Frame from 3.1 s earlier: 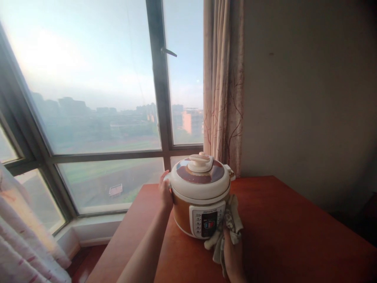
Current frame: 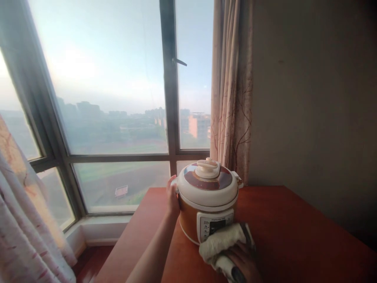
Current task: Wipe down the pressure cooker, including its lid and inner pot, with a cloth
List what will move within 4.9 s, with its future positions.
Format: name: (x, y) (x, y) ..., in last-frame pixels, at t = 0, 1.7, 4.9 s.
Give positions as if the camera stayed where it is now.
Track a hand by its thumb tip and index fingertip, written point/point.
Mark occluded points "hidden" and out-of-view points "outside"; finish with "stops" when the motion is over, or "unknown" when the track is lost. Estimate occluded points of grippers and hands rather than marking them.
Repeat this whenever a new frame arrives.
grey patterned cloth: (225, 244) (206, 227) (188, 208)
gold and white pressure cooker body: (205, 219) (209, 217) (215, 221)
left hand: (176, 183)/(176, 177) (176, 183)/(176, 176) (198, 217)/(187, 201)
right hand: (227, 267)/(226, 252) (201, 240)/(196, 226) (219, 167)/(218, 166)

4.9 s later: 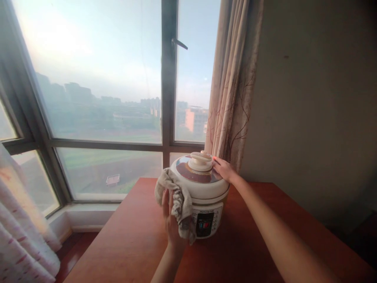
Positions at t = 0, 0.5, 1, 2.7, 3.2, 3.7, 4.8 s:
grey patterned cloth: (177, 200) (181, 199) (184, 197) hidden hidden (183, 211) (177, 208)
right hand: (212, 161)/(211, 160) (228, 164)/(224, 173) (228, 164)/(225, 173) (230, 165)/(228, 175) stops

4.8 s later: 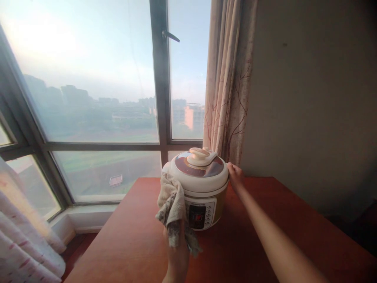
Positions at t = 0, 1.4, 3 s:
grey patterned cloth: (174, 208) (182, 205) (162, 177)
left hand: (180, 217)/(178, 209) (195, 219)/(190, 200) (166, 176)/(168, 178)

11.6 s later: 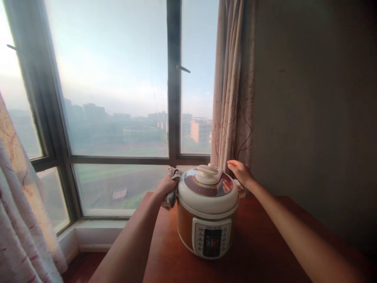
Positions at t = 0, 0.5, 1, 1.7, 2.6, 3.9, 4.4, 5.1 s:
gold and white pressure cooker body: (207, 231) hidden hidden (205, 230) (206, 232) (206, 219) stops
white and brown pressure cooker lid: (208, 187) (206, 186) (206, 188) (206, 186) (207, 187) (306, 241) (297, 246) (284, 252)
right hand: (228, 165)/(225, 164) (196, 168)/(199, 170) (198, 169)/(200, 168) (198, 169)/(201, 166) (198, 171)/(200, 169) (291, 208)/(293, 204) unknown

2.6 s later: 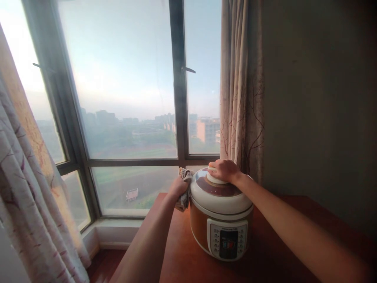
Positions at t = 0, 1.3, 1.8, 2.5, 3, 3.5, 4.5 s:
grey patterned cloth: (184, 187) (185, 186) (185, 186) (185, 185) (182, 186) (197, 189) (200, 168)
gold and white pressure cooker body: (220, 232) (220, 219) (221, 220) (221, 220) (221, 221) (223, 218) (220, 192)
white and brown pressure cooker lid: (220, 187) (335, 245) (323, 250) (308, 255) stops
left hand: (190, 176)/(189, 179) (190, 177)/(190, 180) (190, 178)/(190, 180) (190, 178)/(190, 182) (187, 182)/(183, 185) (201, 185)/(195, 182) (205, 168)/(199, 164)
right hand: (209, 171)/(210, 168) (314, 208)/(315, 204) unknown

